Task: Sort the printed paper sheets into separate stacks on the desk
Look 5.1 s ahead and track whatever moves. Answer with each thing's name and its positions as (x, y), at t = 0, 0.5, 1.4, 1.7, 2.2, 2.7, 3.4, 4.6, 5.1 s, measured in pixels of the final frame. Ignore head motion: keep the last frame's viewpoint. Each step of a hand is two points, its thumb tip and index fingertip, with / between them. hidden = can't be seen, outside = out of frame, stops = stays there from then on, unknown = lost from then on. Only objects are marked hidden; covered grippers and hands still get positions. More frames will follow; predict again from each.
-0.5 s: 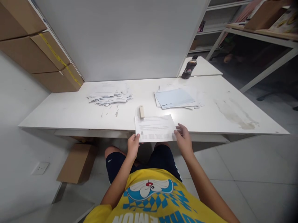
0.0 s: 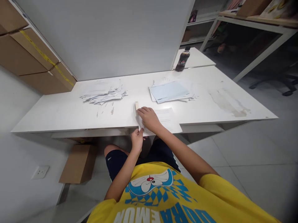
printed sheets with QR code: (162, 121) (162, 121) (157, 120) (168, 84) (170, 86) (172, 85) stops
white lightly printed sheets: hidden hidden hidden hidden hidden (103, 88) (87, 75) (108, 89) (142, 134)
left hand: (144, 127)/(143, 133) (143, 127)/(142, 133) (129, 142)/(140, 145) (124, 140)/(133, 143) (111, 108)/(114, 108) (104, 98)/(105, 97) (84, 87)/(88, 84) (94, 102)/(97, 96) (116, 129)/(115, 128)
right hand: (145, 117)/(136, 113) (140, 118)/(135, 115) (175, 118)/(163, 111) (169, 98)/(166, 92) (164, 97)/(169, 91) (166, 95)/(171, 91) (167, 96)/(168, 93) (166, 95)/(163, 94) (170, 127)/(155, 125)

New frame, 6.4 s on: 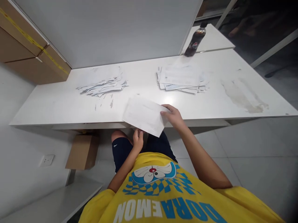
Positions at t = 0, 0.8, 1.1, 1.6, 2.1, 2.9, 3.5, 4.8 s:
white lightly printed sheets: (145, 116) (150, 97) (160, 101) (161, 98) (161, 97) (164, 103) (168, 108) (166, 118)
small white printed sheet: hidden hidden hidden (102, 79) (99, 81) (173, 108) hidden (172, 111)
left hand: (144, 131)/(142, 129) (127, 107)/(125, 107) (108, 85)/(104, 79) (106, 86)/(107, 87) (105, 86)/(106, 88) (170, 128)/(177, 120) (142, 111)/(136, 104) (143, 113)/(142, 102)
right hand: (161, 112)/(159, 109) (166, 105)/(164, 103) (176, 100)/(174, 99) (176, 99)/(174, 97) (176, 99)/(174, 97) (181, 107)/(179, 107) (180, 105)/(180, 102) (181, 115)/(179, 113)

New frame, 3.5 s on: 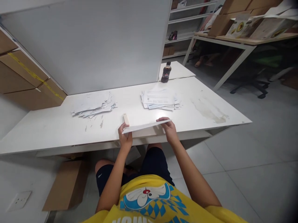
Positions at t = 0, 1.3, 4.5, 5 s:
white lightly printed sheets: (147, 126) (149, 134) hidden (157, 100)
white sheet with lines of text: (133, 154) (133, 154) hidden (122, 164)
left hand: (130, 130)/(125, 124) (132, 132)/(131, 121) unknown
right hand: (161, 122)/(161, 120) (164, 131)/(163, 129) unknown

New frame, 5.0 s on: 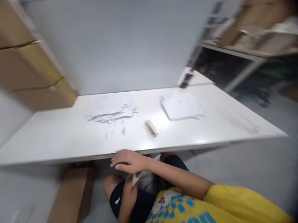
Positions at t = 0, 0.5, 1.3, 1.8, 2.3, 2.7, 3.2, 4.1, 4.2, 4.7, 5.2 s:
white sheet with lines of text: (142, 173) (137, 152) (186, 151) (195, 119) (184, 125) (176, 141) (136, 154) (154, 134) (157, 135) (159, 141) (174, 155)
plain white sheet: hidden hidden hidden (117, 104) (115, 105) (125, 162) (135, 150) (155, 122) hidden hidden hidden
left hand: (139, 179)/(137, 175) (143, 151)/(138, 146) (156, 144)/(151, 151) (127, 120)/(126, 119) (116, 119)/(117, 120) (119, 176)/(116, 174) (122, 167)/(124, 161) (135, 142)/(129, 142) (138, 138)/(133, 140) (142, 141)/(137, 139) (148, 152)/(142, 146)
right hand: (115, 166)/(110, 169) (184, 180)/(170, 155) (211, 169)/(204, 171) (204, 133)/(200, 136) (199, 136)/(196, 141) (189, 148)/(186, 147) (158, 159)/(154, 155) (183, 138)/(177, 136) (182, 138)/(179, 137) (186, 144)/(181, 145) (193, 149)/(190, 149)

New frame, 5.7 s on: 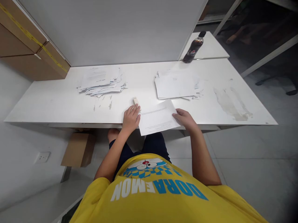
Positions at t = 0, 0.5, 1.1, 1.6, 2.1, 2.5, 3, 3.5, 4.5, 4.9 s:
white sheet with lines of text: (157, 118) (159, 115) (177, 86) (174, 84) stops
printed letter sheets with logo: hidden hidden hidden (99, 82) (97, 86) (100, 85) (103, 87) (98, 87) (117, 116) (121, 121)
left hand: (139, 114)/(140, 107) (139, 115)/(142, 107) (135, 116)/(136, 107) (108, 84)/(107, 80) (98, 96)/(100, 93) (110, 98)/(110, 94) (111, 98)/(104, 91) (102, 97)/(105, 97) (110, 132)/(110, 127) (125, 135)/(126, 136)
right hand: (173, 114)/(171, 113) (172, 114)/(170, 113) (193, 84)/(196, 77) (182, 89)/(185, 85) (183, 88)/(185, 85) (183, 89)/(186, 86) (183, 88)/(186, 88) (183, 89)/(184, 87) (190, 90)/(191, 84) (137, 138)/(140, 125)

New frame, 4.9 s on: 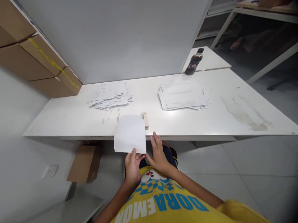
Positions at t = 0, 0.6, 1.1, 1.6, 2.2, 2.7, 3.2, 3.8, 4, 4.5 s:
printed letter sheets with logo: (130, 134) (151, 128) (156, 123) (152, 127) (167, 138) (170, 135) (187, 98) (182, 97) stops
white paper sheet: hidden hidden hidden hidden hidden hidden hidden (108, 97) (109, 98) (106, 109)
left hand: (134, 148)/(136, 150) (137, 137)/(132, 131) (135, 129)/(135, 130) (136, 131)/(133, 128) (149, 134)/(149, 122) (151, 134)/(150, 124) (149, 132)/(150, 122) (119, 96)/(118, 94) (111, 92)/(109, 93) (105, 117)/(109, 114)
right hand: (147, 151)/(150, 138) (162, 135)/(162, 136) (172, 130)/(168, 126) (170, 129)/(168, 127) (183, 142)/(183, 133) (185, 138)/(183, 132) (206, 102)/(206, 94) (179, 114)/(174, 112) (182, 111)/(177, 110) (178, 112)/(175, 111)

